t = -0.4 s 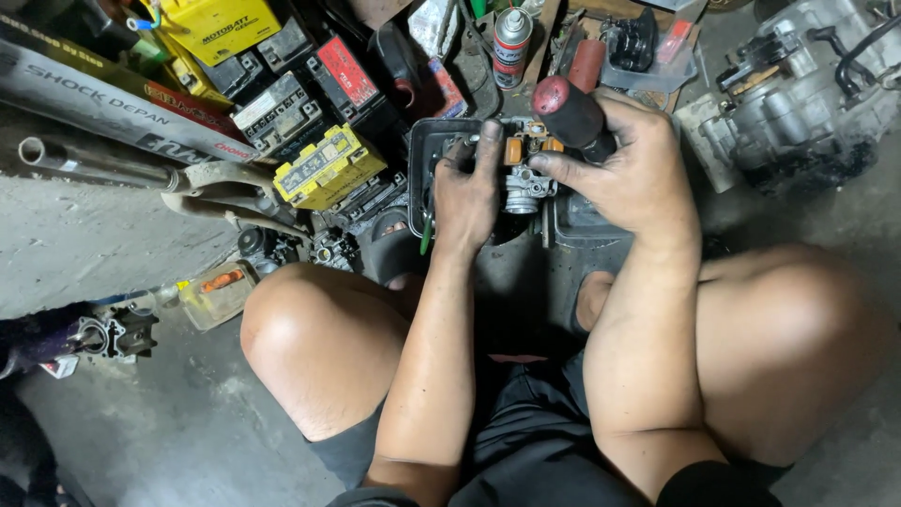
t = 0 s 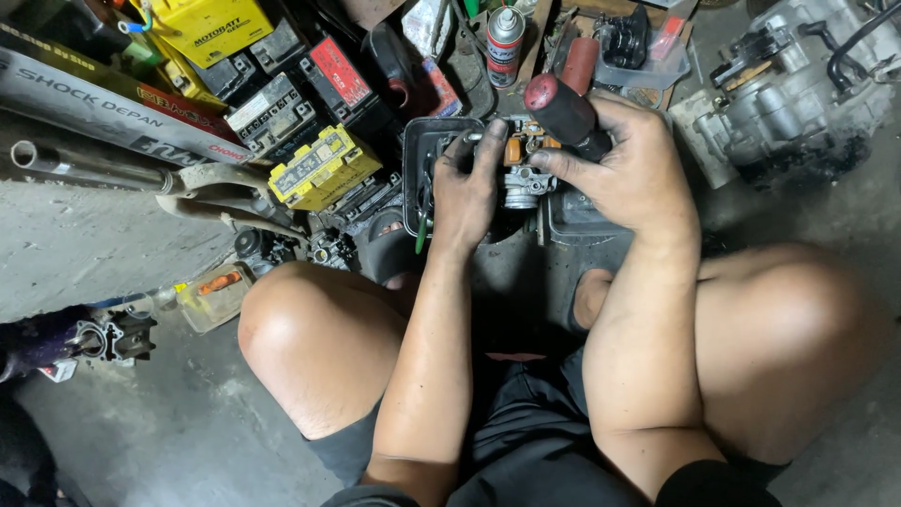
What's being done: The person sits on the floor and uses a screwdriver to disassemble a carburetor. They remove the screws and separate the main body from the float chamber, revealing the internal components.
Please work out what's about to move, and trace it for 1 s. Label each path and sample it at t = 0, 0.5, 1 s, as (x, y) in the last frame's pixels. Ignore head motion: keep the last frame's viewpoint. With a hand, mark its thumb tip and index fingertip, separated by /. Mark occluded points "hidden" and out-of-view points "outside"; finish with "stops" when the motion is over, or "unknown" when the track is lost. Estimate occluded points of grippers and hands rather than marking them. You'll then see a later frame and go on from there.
silver carburetor body: (521, 166) (525, 166) (578, 224)
orange carburetor float: (532, 146) (550, 147) (618, 134)
screwdriver with black and red handle: (566, 115) (596, 111) (673, 89)
left hand: (499, 122)/(499, 123) (498, 127)/(474, 127) (586, 184)/(580, 138)
right hand: (532, 157)/(553, 130) (556, 151)/(577, 125) (644, 120)/(645, 122)

